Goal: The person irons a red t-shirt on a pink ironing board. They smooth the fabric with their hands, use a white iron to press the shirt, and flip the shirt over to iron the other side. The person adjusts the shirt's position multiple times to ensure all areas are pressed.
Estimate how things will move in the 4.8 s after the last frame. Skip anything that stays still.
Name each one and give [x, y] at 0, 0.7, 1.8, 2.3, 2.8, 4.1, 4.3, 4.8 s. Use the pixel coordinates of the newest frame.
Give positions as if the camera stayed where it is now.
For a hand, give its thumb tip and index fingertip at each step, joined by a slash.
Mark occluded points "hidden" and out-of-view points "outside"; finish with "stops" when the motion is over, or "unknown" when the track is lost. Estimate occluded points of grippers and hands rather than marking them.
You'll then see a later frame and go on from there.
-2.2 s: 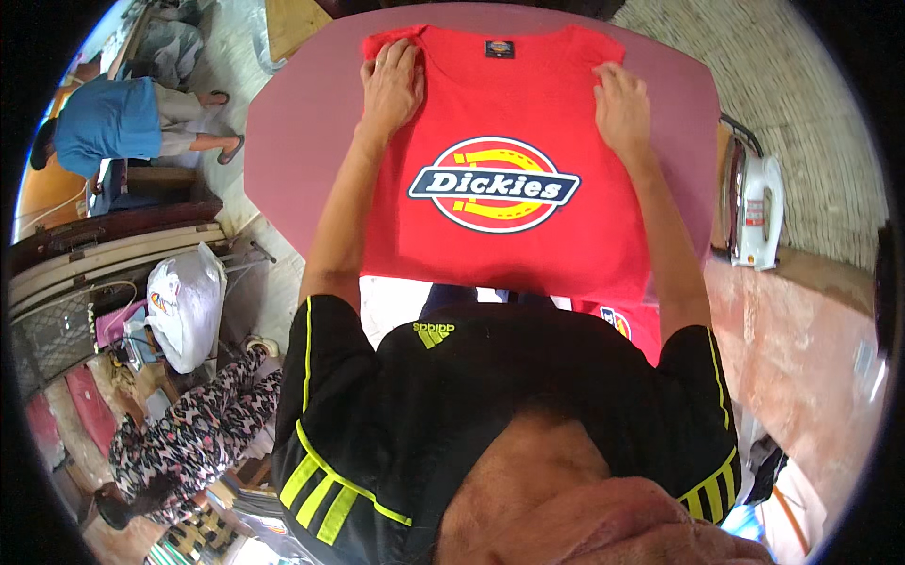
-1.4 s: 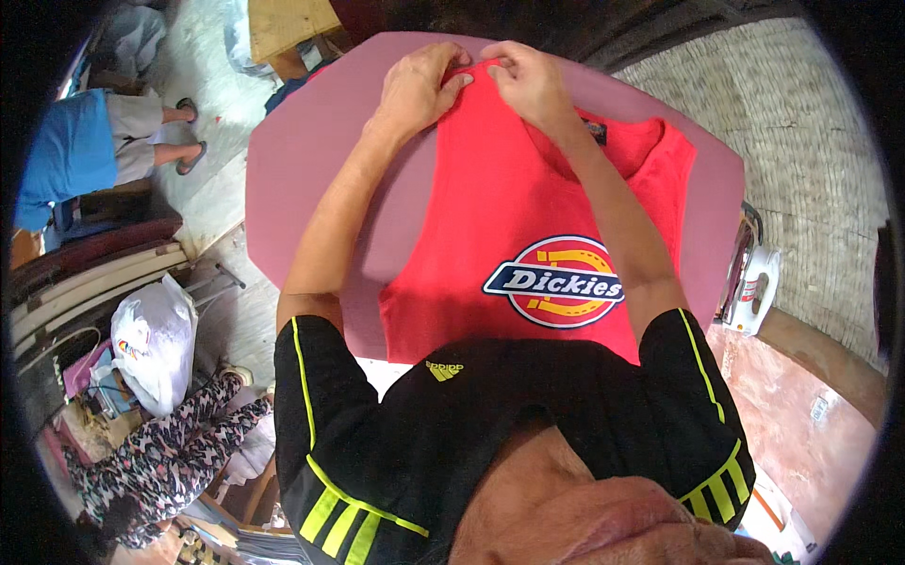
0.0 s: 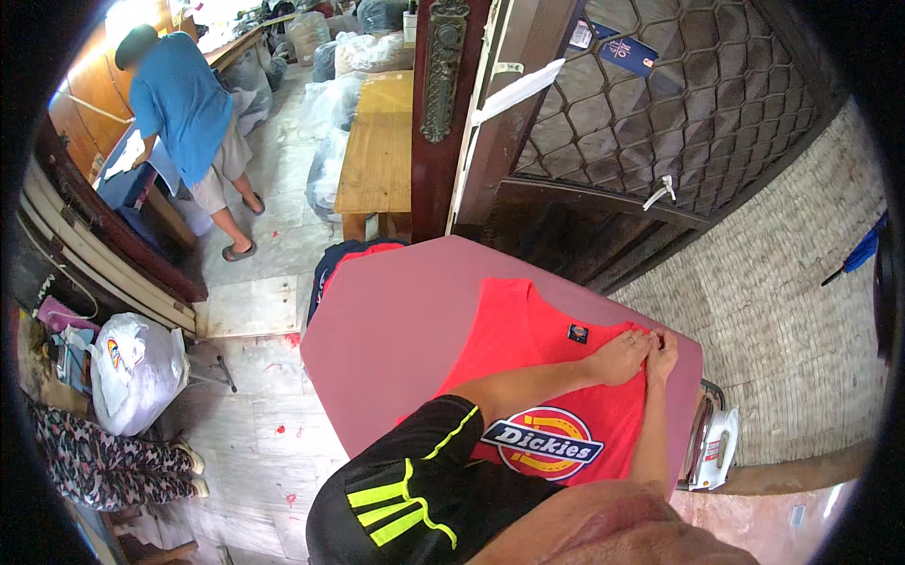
red Dickies sleeveless shirt: [544, 412] [547, 417] [542, 430] [535, 429] [555, 425] stops
white iron: [714, 448] [714, 448] [714, 448] [714, 448] [711, 459] [650, 420] [658, 411] [656, 393]
left hand: [639, 372]/[649, 340] [633, 378]/[644, 343] [628, 374]/[641, 344] [620, 489]/[637, 459] [631, 449]/[647, 424] [653, 336]/[649, 331] [642, 326]/[640, 320] [627, 319]/[632, 308]
right hand: [652, 334]/[655, 331] [630, 461]/[639, 450] [626, 465]/[648, 450] [691, 455]/[710, 440] [724, 427]/[724, 430] [663, 383]/[676, 383] [672, 369]/[686, 364] [667, 335]/[676, 350]

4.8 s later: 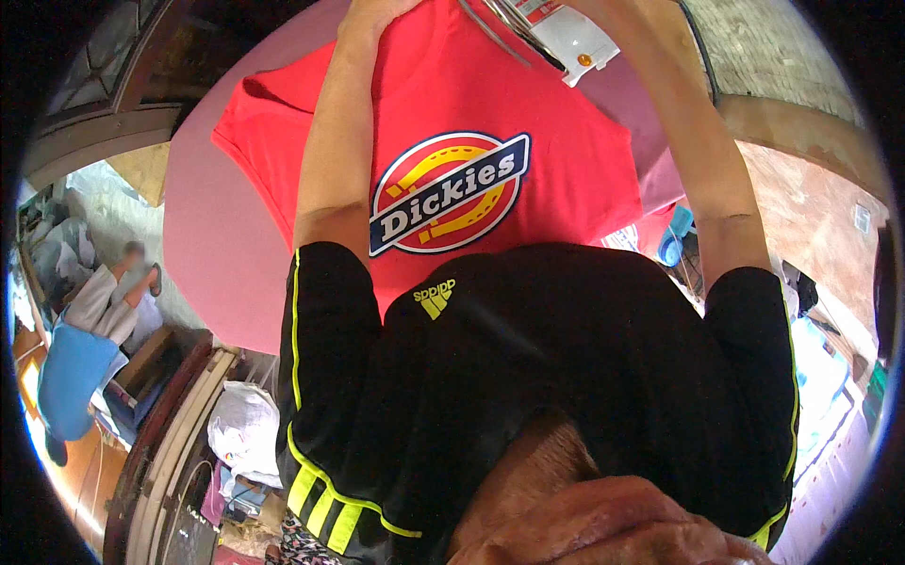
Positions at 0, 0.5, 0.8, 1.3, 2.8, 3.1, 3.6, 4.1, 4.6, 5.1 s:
white iron: [549, 25] [559, 35] [552, 55] [555, 75] [544, 38] [520, 25] [506, 63] [479, 83] [498, 37] [428, 102]
left hand: outside outside outside outside outside outside [301, 103]/[241, 103] [291, 101]/[243, 95] [382, 137]/[374, 108] [278, 112]/[240, 93]
right hand: outside outside outside [527, 25]/outside outside outside [490, 48]/[485, 8] [438, 76]/[437, 29] [398, 20]/outside [420, 92]/[421, 39]

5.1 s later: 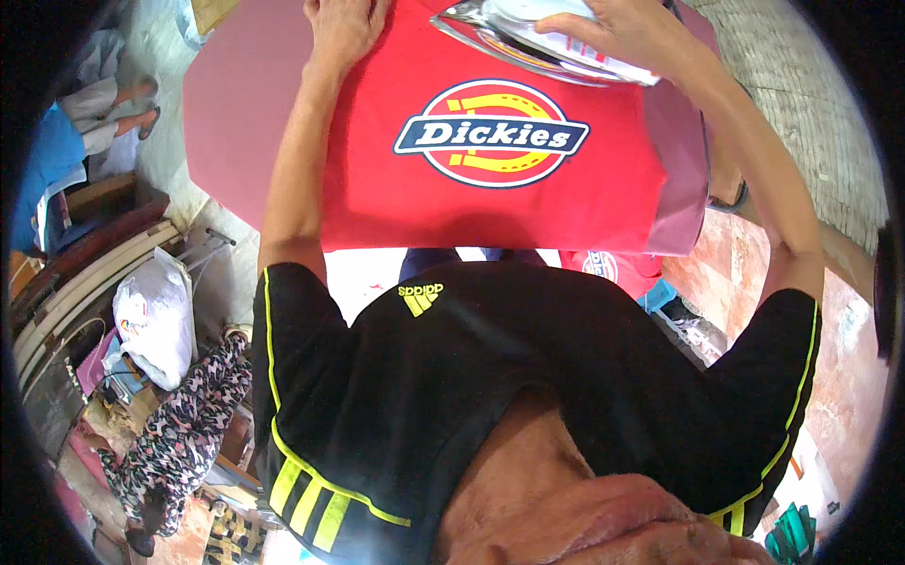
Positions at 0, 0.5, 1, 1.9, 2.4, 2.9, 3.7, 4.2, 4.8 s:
white iron: [552, 40] [515, 47] [493, 30] [433, 6] outside [454, 5] [419, 0] [411, 7] [347, 103]
left hand: outside outside outside outside outside outside outside [319, 147]/[305, 166] [297, 168]/[291, 168]
right hand: [548, 31]/[572, 0] [481, 24]/outside [473, 22]/outside outside outside outside outside outside [356, 100]/[334, 62]

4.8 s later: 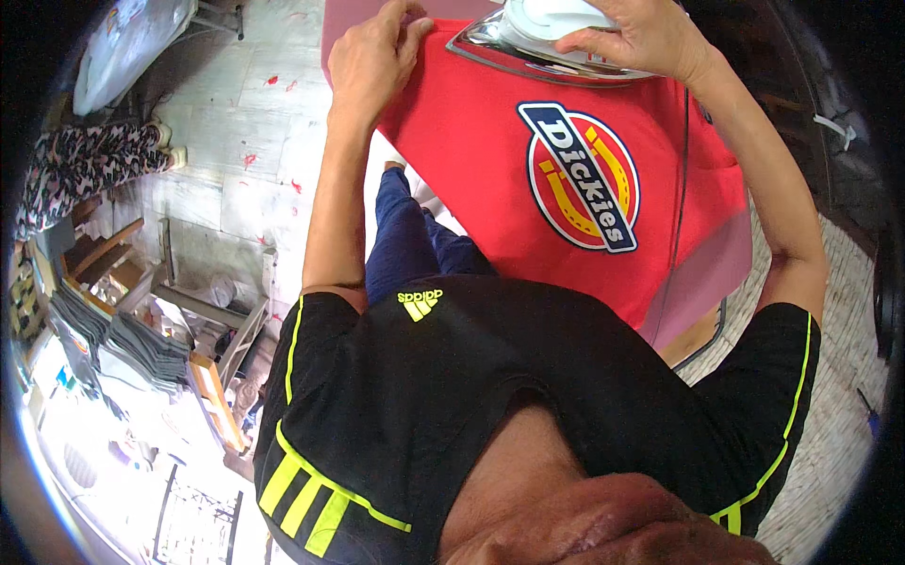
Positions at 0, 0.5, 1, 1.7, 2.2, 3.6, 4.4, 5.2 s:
white iron: [554, 40] [475, 40] [454, 32] [521, 308] [460, 159] [562, 33] [616, 31] [568, 52]
left hand: [427, 21]/[417, 16] [368, 91]/[350, 70] [199, 145]/[212, 71] unknown
right hand: [564, 47]/[593, 13] [464, 37]/outside [406, 9]/outside [547, 304]/[577, 297] [467, 151]/[506, 166] [619, 36]/[619, 65] [674, 31]/[671, 59] [646, 45]/[643, 74]

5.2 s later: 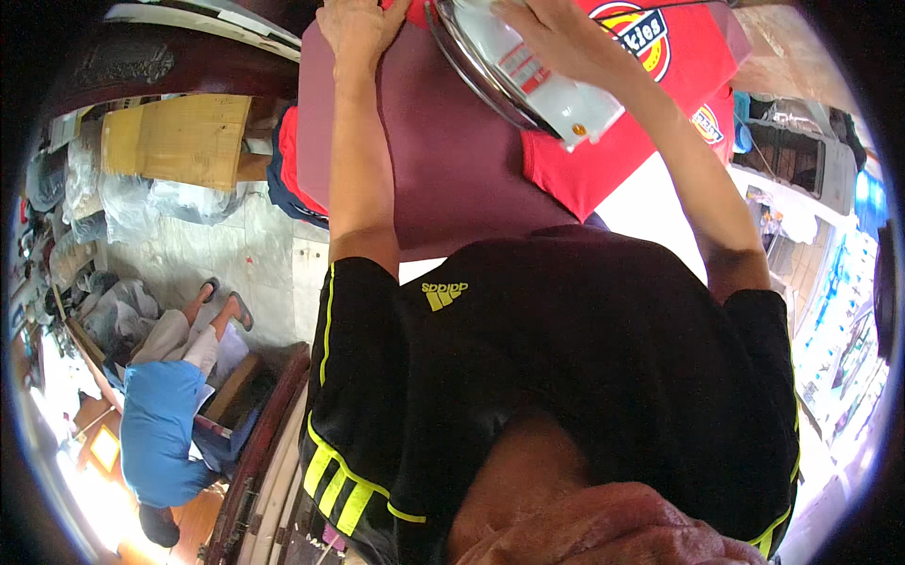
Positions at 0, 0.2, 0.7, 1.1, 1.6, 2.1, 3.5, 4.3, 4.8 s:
white iron: [520, 68] [557, 136] [558, 126] [485, 55] [469, 35] [547, 110] [734, 203] outside outside
left hand: outside outside outside outside outside outside [648, 50]/[631, 9] [615, 7]/outside [612, 4]/outside
right hand: [493, 2]/[515, 2] [574, 133]/[579, 111] [570, 131]/[562, 101] [479, 37]/[462, 14] [460, 8]/outside [545, 73]/[541, 49] [750, 186]/[746, 187] outside outside

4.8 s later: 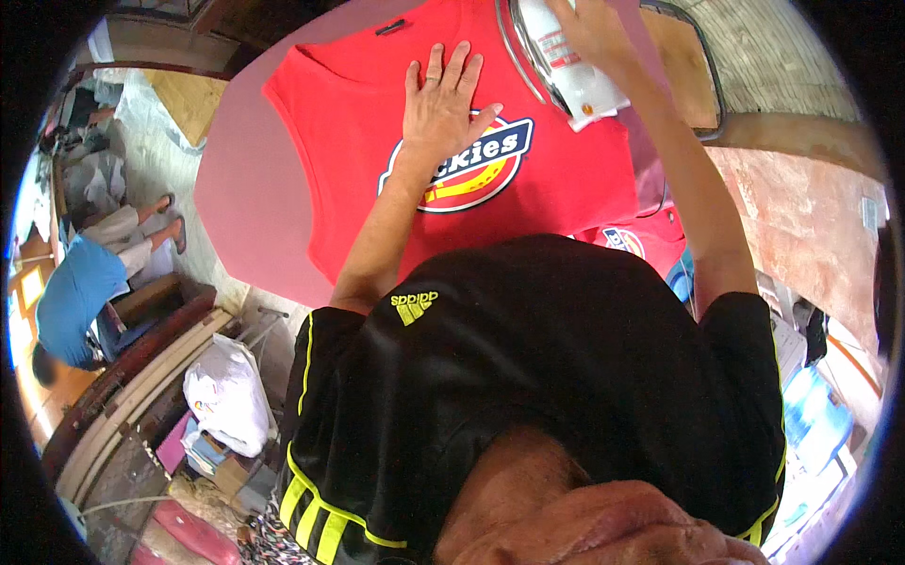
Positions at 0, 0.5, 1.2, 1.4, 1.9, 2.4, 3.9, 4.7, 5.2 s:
white iron: [559, 56] [569, 45] [418, 78] [418, 75] [392, 83] [353, 75] [445, 13] [425, 18] [487, 47]
left hand: [498, 105]/[478, 55] [420, 73]/[397, 41] [291, 54]/[280, 65] [292, 53]/[282, 63] [299, 49]/[290, 57] [275, 83]/[270, 90] [310, 69]/[283, 59] [298, 54]/[287, 59] [349, 115]/[308, 98]
right hand: outside [550, 4]/outside [395, 73]/[396, 42] [391, 72]/[393, 41] [368, 81]/[377, 48] [287, 49]/[319, 29] outside outside [485, 32]/[480, 15]

